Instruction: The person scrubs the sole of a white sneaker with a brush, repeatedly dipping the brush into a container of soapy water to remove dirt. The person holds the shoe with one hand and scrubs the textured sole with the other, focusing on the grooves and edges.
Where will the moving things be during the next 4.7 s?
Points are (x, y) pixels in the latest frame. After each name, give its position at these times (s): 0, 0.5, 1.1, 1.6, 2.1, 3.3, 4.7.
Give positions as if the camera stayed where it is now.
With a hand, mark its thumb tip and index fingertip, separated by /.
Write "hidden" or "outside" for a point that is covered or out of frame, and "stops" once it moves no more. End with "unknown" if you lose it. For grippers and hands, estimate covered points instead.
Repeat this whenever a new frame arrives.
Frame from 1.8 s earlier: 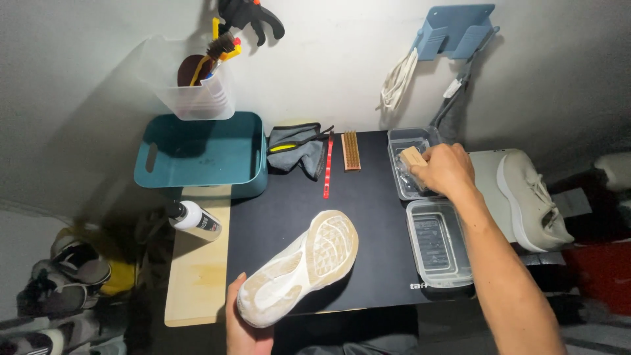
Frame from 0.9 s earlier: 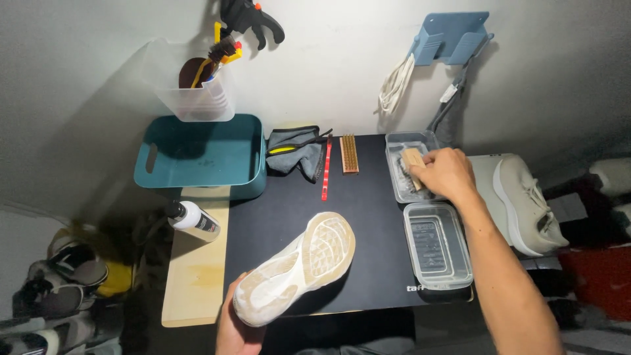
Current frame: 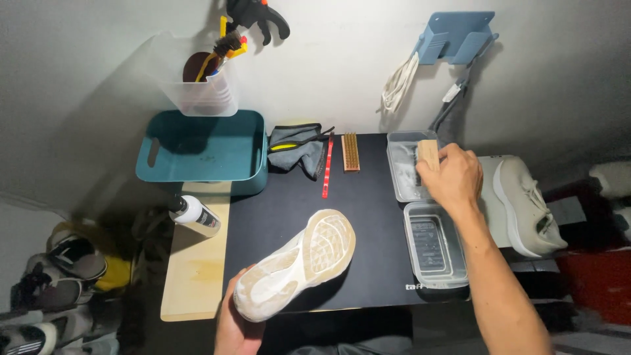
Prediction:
white sneaker with tan sole: (296, 265) (296, 265) (298, 265) (294, 263) (297, 264) (297, 268) (280, 278)
wooden scrub brush: (427, 157) (419, 166) (428, 161) (445, 161) (436, 238) (445, 224) (326, 234)
right hand: (425, 165)/(438, 163) (416, 169)/(428, 164) (425, 168)/(442, 167) (443, 163)/(459, 163) (431, 242)/(451, 241) (442, 229)/(460, 224) (326, 235)/(327, 217)

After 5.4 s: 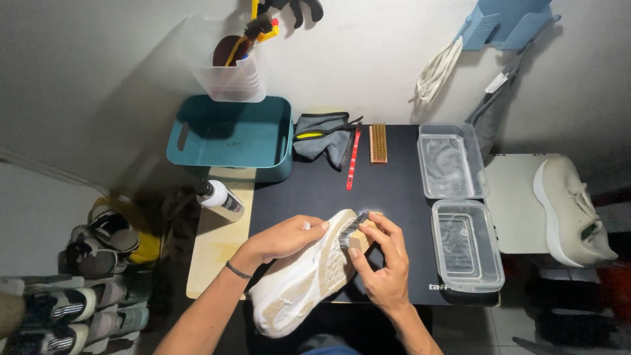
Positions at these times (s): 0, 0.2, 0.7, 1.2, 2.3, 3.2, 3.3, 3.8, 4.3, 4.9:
wooden scrub brush: (356, 235) (359, 230) (353, 225) (347, 232) (360, 227) (353, 232) (358, 228) (346, 245) (343, 237) (336, 247)
left hand: (328, 223)/(332, 243) (333, 223)/(332, 230) (328, 211)/(359, 231) (328, 213)/(351, 243) (318, 217)/(349, 247) (330, 217)/(348, 214) (329, 218)/(346, 213) (324, 208)/(342, 203) (323, 201)/(340, 200) (310, 192)/(347, 215)
right hand: (354, 248)/(361, 228) (357, 246)/(364, 225) (350, 239)/(352, 215) (341, 244)/(344, 220) (357, 239)/(360, 218) (348, 254)/(353, 228) (356, 239)/(357, 220) (340, 272)/(344, 252) (339, 261)/(342, 237) (334, 271)/(334, 257)

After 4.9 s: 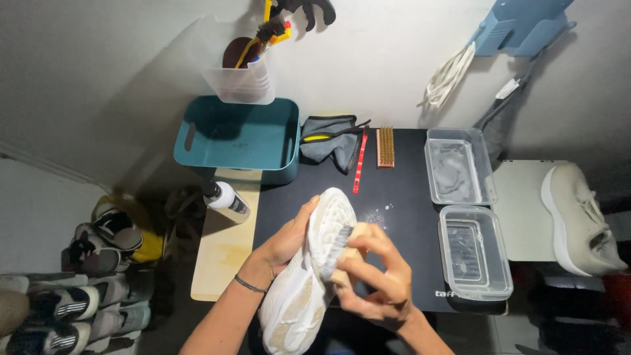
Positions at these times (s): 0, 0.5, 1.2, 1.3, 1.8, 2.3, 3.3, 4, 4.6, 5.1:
wooden scrub brush: (344, 253) (346, 260) (366, 224) (345, 239) (365, 224) (368, 219) (342, 261) (368, 218) (371, 214) (365, 214)
left hand: (317, 196)/(353, 220) (320, 194)/(358, 224) (331, 202)/(356, 222) (330, 197)/(359, 225) (335, 201)/(352, 203) (333, 200)/(355, 206) (322, 188)/(357, 209) (331, 197)/(354, 223) (340, 192)/(361, 224) (334, 203)/(352, 205)
right hand: (341, 278)/(342, 263) (338, 286)/(337, 269) (361, 231)/(364, 216) (340, 262)/(342, 243) (360, 230)/(363, 213) (365, 224)/(365, 209) (338, 295)/(334, 273) (365, 222)/(366, 208) (365, 218)/(371, 201) (360, 222)/(361, 204)

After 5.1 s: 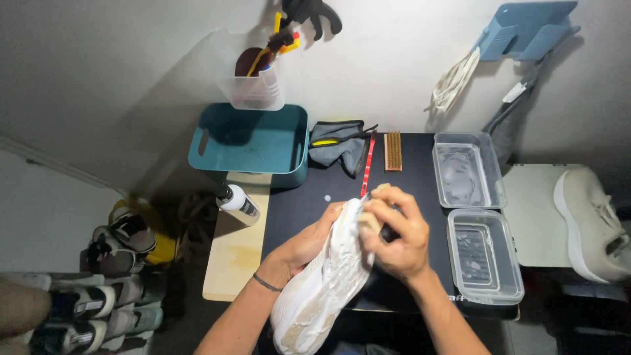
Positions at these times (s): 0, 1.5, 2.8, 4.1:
wooden scrub brush: (371, 215) (374, 227) (375, 212) (388, 223)
left hand: (341, 206)/(359, 207) (337, 195)/(369, 220) (345, 207)/(362, 207) (337, 188)/(366, 209)
right hand: (366, 223)/(367, 205) (369, 233)/(374, 218) (369, 217)/(374, 200) (385, 224)/(392, 206)

